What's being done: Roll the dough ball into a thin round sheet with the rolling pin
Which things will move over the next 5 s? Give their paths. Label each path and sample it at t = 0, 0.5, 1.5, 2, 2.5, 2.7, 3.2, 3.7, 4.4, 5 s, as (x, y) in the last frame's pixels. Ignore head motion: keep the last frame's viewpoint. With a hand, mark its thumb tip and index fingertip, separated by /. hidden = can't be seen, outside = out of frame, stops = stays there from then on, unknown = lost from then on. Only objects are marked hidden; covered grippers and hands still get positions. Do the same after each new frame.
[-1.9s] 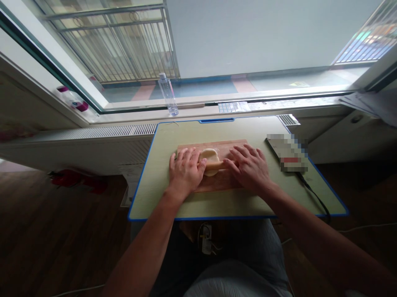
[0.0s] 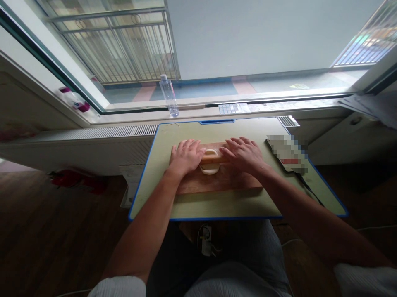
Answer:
wooden rolling pin: (212, 160) (211, 158) (210, 152) (211, 156) (212, 157) (212, 158) (212, 160) (213, 162) (214, 165) (215, 168)
left hand: (203, 148)/(199, 141) (205, 144)/(200, 138) (201, 136)/(199, 134) (202, 139)/(200, 136) (202, 143)/(200, 138) (203, 144)/(200, 140) (203, 147)/(201, 141) (203, 151)/(200, 144) (203, 156)/(200, 149) (204, 162)/(201, 153)
right hand: (221, 148)/(225, 142) (220, 145)/(224, 140) (220, 136)/(226, 132) (221, 141)/(225, 136) (221, 145)/(226, 138) (222, 146)/(226, 139) (223, 148)/(227, 141) (224, 152)/(228, 143) (225, 156)/(229, 147) (226, 162)/(230, 151)

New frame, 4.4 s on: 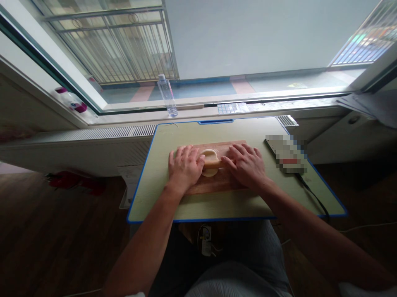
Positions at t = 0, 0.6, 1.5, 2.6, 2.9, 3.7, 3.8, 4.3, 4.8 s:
wooden rolling pin: (213, 165) (214, 169) (213, 168) (211, 158) (210, 157) (209, 154) (209, 154) (210, 156) (211, 158)
left hand: (202, 156)/(199, 150) (203, 162)/(200, 154) (202, 163)/(198, 154) (201, 148)/(199, 141) (202, 145)/(200, 140) (200, 140)/(199, 136) (200, 139)/(198, 136) (201, 142)/(200, 138) (201, 146)/(201, 142)
right hand: (224, 156)/(228, 147) (225, 163)/(229, 151) (224, 163)/(230, 152) (219, 147)/(224, 139) (218, 144)/(224, 137) (217, 138)/(221, 134) (218, 138)/(222, 133) (219, 142)/(223, 136) (220, 147)/(225, 139)

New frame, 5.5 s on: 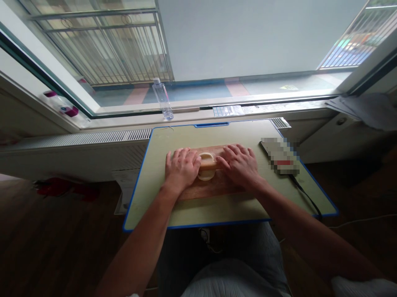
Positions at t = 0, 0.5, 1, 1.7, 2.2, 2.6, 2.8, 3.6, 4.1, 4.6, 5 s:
wooden rolling pin: (209, 167) (210, 172) (212, 174) (212, 177) (212, 177) (212, 174) (211, 172) (209, 167) (207, 165) (207, 163) (206, 162)
left hand: (198, 158)/(197, 153) (199, 167)/(197, 157) (200, 173)/(196, 160) (200, 181)/(197, 165) (200, 182)/(196, 166) (200, 173)/(196, 160) (200, 170)/(196, 159) (199, 161)/(197, 154) (199, 157)/(197, 151) (199, 153)/(195, 148) (199, 150)/(196, 147)
right hand: (218, 156)/(223, 149) (220, 166)/(225, 155) (223, 173)/(227, 158) (226, 179)/(229, 163) (226, 180)/(228, 164) (223, 171)/(226, 158) (221, 167)/(223, 157) (218, 158)/(221, 154) (217, 154)/(220, 149) (216, 151)/(220, 144) (215, 149)/(219, 141)

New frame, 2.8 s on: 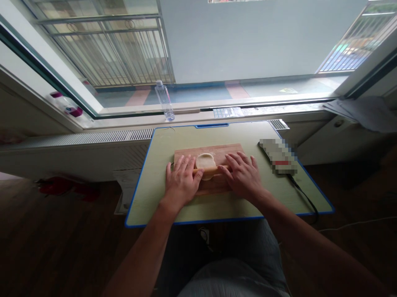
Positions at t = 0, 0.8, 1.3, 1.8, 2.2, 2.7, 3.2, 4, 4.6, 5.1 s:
wooden rolling pin: (211, 171) (209, 166) (207, 164) (207, 162) (206, 161) (206, 160) (207, 159) (205, 155) stops
left hand: (200, 169)/(197, 158) (200, 160)/(197, 153) (200, 156)/(197, 150) (199, 152)/(196, 148) (200, 149)/(197, 146) (199, 147)/(197, 145) (199, 147)/(196, 144) (197, 144)/(196, 143) (196, 141)/(195, 142) (194, 139)/(194, 143)
right hand: (221, 165)/(223, 156) (218, 157)/(221, 153) (217, 153)/(220, 149) (216, 150)/(220, 144) (215, 148)/(219, 141) (215, 146)/(219, 139) (214, 145)/(219, 138) (213, 143)/(218, 137) stops

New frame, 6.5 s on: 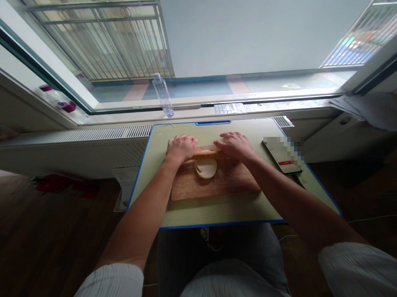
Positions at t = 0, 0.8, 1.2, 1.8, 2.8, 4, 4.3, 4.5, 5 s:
wooden rolling pin: (207, 155) (207, 158) (207, 158) (207, 160) (208, 162) (209, 166) (210, 167) (210, 168) (211, 171)
left hand: (195, 141)/(195, 142) (196, 144)/(196, 143) (196, 146)/(196, 145) (197, 148)/(196, 147) (197, 152)/(195, 151) (197, 157)/(196, 155) (197, 160)/(197, 155) (198, 162)/(197, 156) (199, 168)/(197, 158)
right hand: (216, 141)/(220, 136) (215, 145)/(220, 139) (216, 146)/(220, 142) (217, 148)/(220, 145) (219, 151)/(222, 148) (220, 157)/(222, 151) (220, 160)/(223, 153) (220, 162)/(223, 153) (222, 167)/(225, 155)

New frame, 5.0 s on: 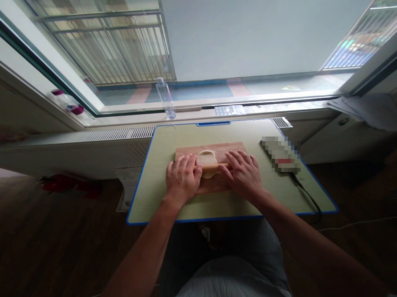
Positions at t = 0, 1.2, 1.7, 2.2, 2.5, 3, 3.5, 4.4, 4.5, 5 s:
left hand: (199, 166)/(198, 157) (199, 172)/(197, 160) (199, 177)/(196, 164) (200, 172)/(195, 158) (199, 166)/(195, 156) (199, 161)/(197, 154) (199, 158)/(197, 151) (199, 154)/(197, 148) stops
right hand: (222, 165)/(224, 154) (222, 175)/(228, 158) (222, 180)/(228, 160) (223, 172)/(227, 158) (223, 164)/(224, 154) (221, 158)/(222, 155) (220, 154)/(221, 148) (219, 151)/(221, 145) stops

